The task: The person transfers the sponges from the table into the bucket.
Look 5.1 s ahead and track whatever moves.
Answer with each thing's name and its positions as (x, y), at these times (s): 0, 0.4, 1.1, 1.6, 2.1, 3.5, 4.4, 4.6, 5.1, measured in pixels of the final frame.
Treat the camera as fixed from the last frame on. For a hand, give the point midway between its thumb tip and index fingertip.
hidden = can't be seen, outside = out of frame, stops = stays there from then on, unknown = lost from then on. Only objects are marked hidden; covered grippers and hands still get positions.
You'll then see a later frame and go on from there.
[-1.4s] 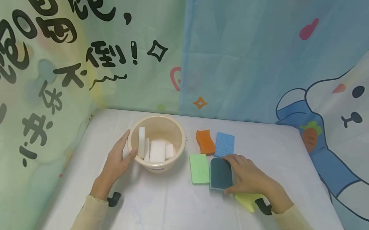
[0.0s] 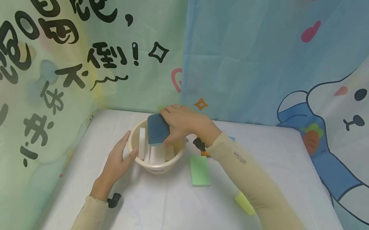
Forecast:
dark teal scouring sponge: (158, 130) (156, 138) (162, 148) stops
light blue sponge: (232, 139) (232, 139) (232, 139) (232, 139) (232, 139) (224, 147) (227, 146) (227, 143) (217, 134)
right hand: (175, 128) (173, 135) (173, 138) (199, 130) (225, 136) (237, 147) (239, 144) (239, 142) (230, 134)

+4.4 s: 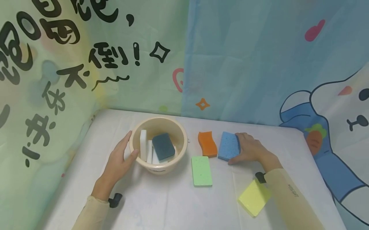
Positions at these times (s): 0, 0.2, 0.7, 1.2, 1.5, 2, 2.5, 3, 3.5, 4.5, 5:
light blue sponge: (229, 146) (228, 143) (218, 135) (206, 127) (195, 125) (168, 133) (162, 141) (164, 145) stops
right hand: (241, 145) (241, 142) (231, 134) (219, 126) (209, 124) (184, 130) (178, 137) (181, 135) (206, 136) (249, 173) (265, 193)

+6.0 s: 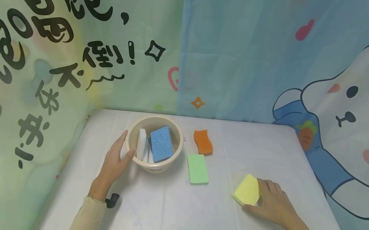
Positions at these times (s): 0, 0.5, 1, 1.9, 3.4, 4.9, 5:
yellow sponge: (247, 190) (233, 166) (210, 145) (164, 132) (163, 143) stops
right hand: (257, 187) (244, 163) (224, 144) (183, 130) (182, 143) (211, 132) (212, 133)

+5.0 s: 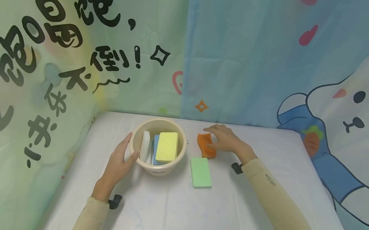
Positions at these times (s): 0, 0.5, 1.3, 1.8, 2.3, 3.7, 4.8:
orange wavy sponge: (206, 146) (206, 144) (207, 137) (193, 128) (168, 134) (162, 143) (162, 143)
right hand: (216, 137) (218, 144) (218, 136) (206, 128) (181, 133) (198, 138) (214, 168)

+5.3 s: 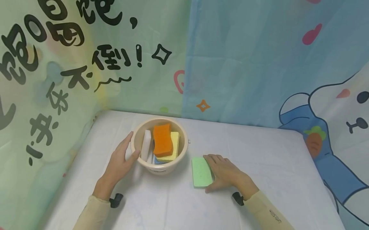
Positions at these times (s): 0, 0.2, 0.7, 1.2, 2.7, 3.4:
light green sponge: (202, 172) (202, 172) (202, 171) (203, 167) (161, 134) (149, 143)
right hand: (215, 168) (215, 168) (215, 168) (217, 163) (177, 132) (167, 140)

